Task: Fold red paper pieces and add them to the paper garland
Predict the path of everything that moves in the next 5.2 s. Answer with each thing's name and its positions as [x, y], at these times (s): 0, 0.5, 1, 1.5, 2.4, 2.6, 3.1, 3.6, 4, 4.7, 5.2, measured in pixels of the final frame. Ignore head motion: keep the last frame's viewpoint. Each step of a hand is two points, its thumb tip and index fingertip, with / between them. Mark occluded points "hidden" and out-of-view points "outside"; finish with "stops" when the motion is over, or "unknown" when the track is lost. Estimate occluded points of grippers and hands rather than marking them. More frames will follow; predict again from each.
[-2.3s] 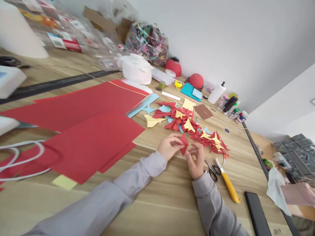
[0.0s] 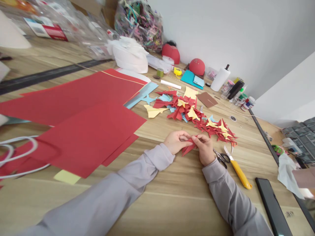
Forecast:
red folded paper star: [190, 145] [190, 145] [191, 140] [191, 136] [188, 136] stops
left hand: [195, 145]/[191, 139] [195, 144]/[193, 138] [193, 137]/[193, 132] [190, 137]/[188, 126] [189, 133]/[190, 131] [190, 134]/[191, 132] [192, 137]/[191, 132] stops

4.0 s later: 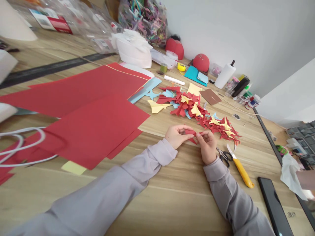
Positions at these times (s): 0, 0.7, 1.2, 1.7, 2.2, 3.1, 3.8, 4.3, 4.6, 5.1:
red folded paper star: [191, 134] [191, 135] [191, 135] [192, 135] [193, 135] [191, 135] [191, 132] [194, 131] [194, 135] [199, 135]
left hand: [196, 136]/[193, 130] [196, 136]/[193, 130] [195, 136]/[193, 130] [195, 136]/[193, 130] [195, 133]/[195, 129] [195, 137]/[193, 130] [195, 133]/[190, 119] [195, 131]/[193, 127] [196, 135]/[194, 131] [193, 136]/[199, 136]
right hand: [198, 134]/[200, 135] [196, 134]/[195, 139] [197, 134]/[195, 139] [195, 135]/[195, 140] [197, 134]/[196, 139] [195, 135]/[194, 140] [196, 135]/[194, 138] [195, 134]/[194, 136] [193, 136]/[193, 135] [200, 132]/[198, 134]

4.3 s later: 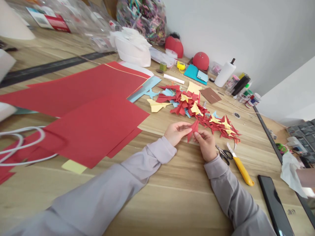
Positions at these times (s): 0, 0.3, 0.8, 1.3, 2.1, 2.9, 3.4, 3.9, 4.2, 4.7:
red folded paper star: [193, 130] [194, 133] [199, 133] [200, 134] [196, 137] stops
left hand: [194, 130]/[193, 126] [196, 134]/[194, 130] [193, 135]/[199, 134] [195, 134]/[197, 135] [197, 133]/[191, 130] stops
right hand: [195, 133]/[194, 134] [193, 135]/[192, 133] [200, 131]/[198, 133] [198, 133]/[198, 131] [196, 133]/[193, 136] [193, 136]/[189, 137] [193, 135]/[190, 136] [193, 135]/[191, 138] [194, 135]/[191, 140] [194, 136]/[192, 140]

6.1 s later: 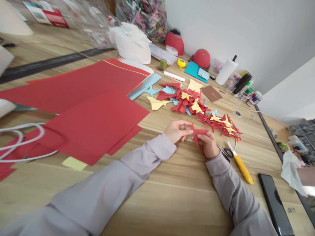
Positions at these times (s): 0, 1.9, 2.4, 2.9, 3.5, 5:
red folded paper star: [197, 134] [198, 135] [196, 133] [193, 125] [196, 128] [197, 128]
left hand: [196, 131]/[192, 126] [197, 128]/[193, 125] [198, 139]/[196, 131] [196, 130]/[193, 128] [197, 131]/[194, 129] [196, 135]/[200, 133]

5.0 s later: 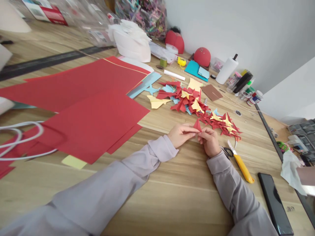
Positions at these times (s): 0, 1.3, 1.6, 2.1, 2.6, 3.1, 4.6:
red folded paper star: [197, 127] [191, 123] [190, 124] [191, 127] [192, 127] stops
left hand: [197, 133]/[200, 132] [195, 126]/[193, 124] [193, 129]/[192, 122] [192, 134]/[194, 124] [193, 135]/[195, 125] [196, 135]/[196, 125] [195, 131]/[196, 127]
right hand: [198, 133]/[200, 135] [195, 132]/[196, 132] [191, 137]/[191, 135] [197, 130]/[196, 130] [198, 129]/[196, 131] [198, 129]/[196, 132] [196, 133]/[196, 130]

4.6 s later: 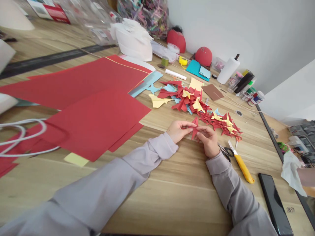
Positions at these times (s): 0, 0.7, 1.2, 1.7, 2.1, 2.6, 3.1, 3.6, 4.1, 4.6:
left hand: [196, 130]/[197, 126] [197, 130]/[197, 126] [197, 130]/[197, 125] [198, 131]/[196, 126] [197, 130]/[197, 127] [198, 131]/[197, 130] [199, 132]/[197, 129] [198, 130]/[195, 118] [198, 131]/[195, 121] [198, 132]/[196, 122]
right hand: [197, 132]/[197, 129] [197, 132]/[198, 130] [197, 132]/[196, 130] [198, 132]/[197, 129] [197, 132]/[196, 130] [198, 131]/[200, 131] [197, 133]/[201, 129] [203, 129]/[199, 132] [197, 131]/[197, 131] [200, 129]/[199, 133]

